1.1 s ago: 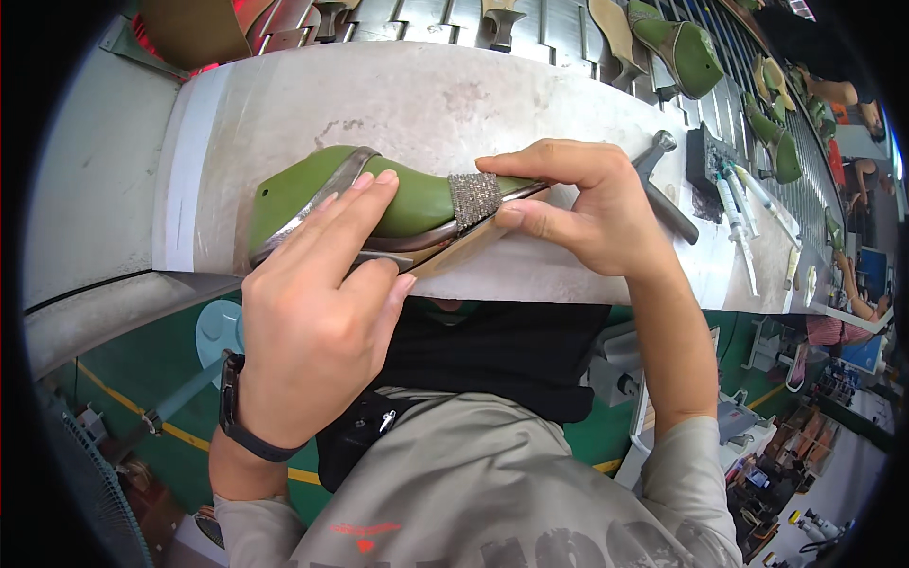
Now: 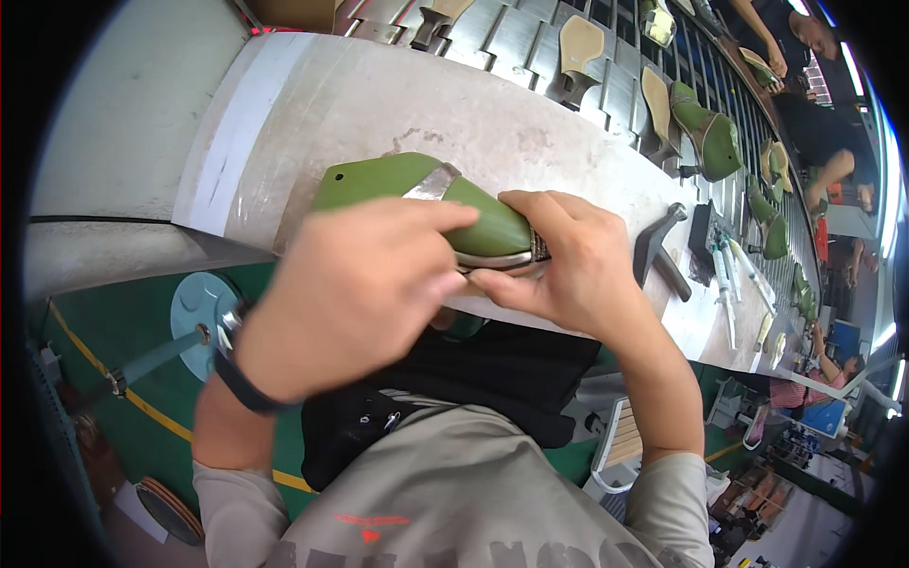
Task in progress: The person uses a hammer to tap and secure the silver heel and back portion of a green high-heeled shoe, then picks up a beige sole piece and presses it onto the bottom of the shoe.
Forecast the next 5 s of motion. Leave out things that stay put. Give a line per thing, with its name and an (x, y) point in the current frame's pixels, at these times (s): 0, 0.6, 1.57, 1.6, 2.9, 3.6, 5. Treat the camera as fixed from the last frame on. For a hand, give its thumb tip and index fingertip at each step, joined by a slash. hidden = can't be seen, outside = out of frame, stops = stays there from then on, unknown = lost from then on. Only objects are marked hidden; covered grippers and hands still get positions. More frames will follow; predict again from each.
green high-heeled shoe with silver heel: (433, 216) (493, 268) (453, 279) (453, 279) (494, 221) (496, 224) (481, 230)
left hand: (432, 259)/(424, 254) (474, 102)/(511, 153) (397, 122)/(490, 190) (400, 123)/(490, 190) (548, 71)/(527, 101) (544, 66)/(523, 93) (461, 296)/(475, 226)
right hand: (491, 268)/(519, 197) (533, 291)/(553, 226) (477, 280)/(488, 234) (478, 281)/(486, 234) (492, 170)/(487, 175) (484, 166)/(489, 149) (493, 270)/(516, 173)

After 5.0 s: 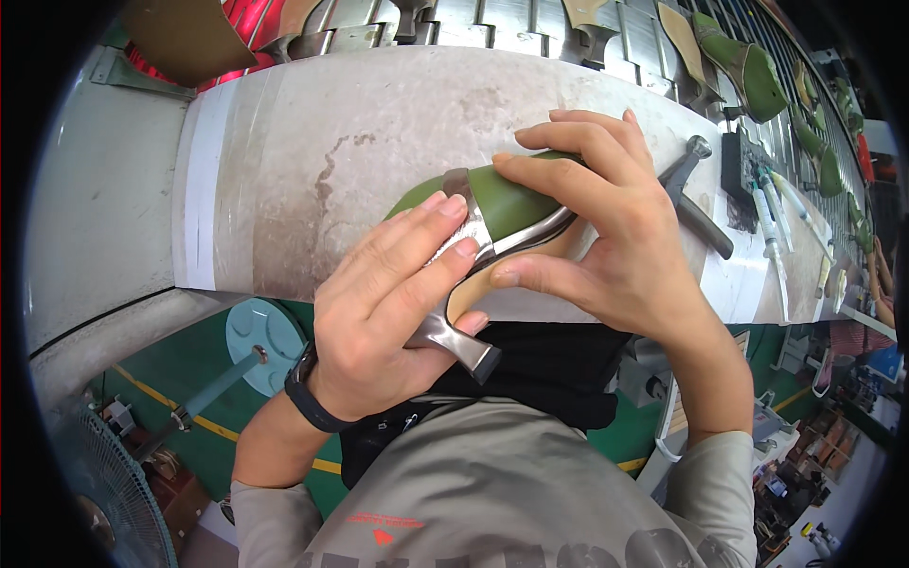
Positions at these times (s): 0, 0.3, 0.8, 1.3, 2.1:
green high-heeled shoe with silver heel: (486, 234) (483, 238) (487, 217) (507, 215) (540, 202)
dark metal hammer: (689, 195) (689, 195) (689, 195) (689, 195) (676, 274)
left hand: (480, 304)/(473, 236) (485, 310)/(472, 246) (485, 298)/(482, 226) (520, 245)/(518, 137) (556, 235)/(578, 93)
right hand: (509, 272)/(511, 162) (513, 280)/(505, 172) (513, 263)/(503, 150) (559, 239)/(546, 142) (662, 219)/(668, 180)

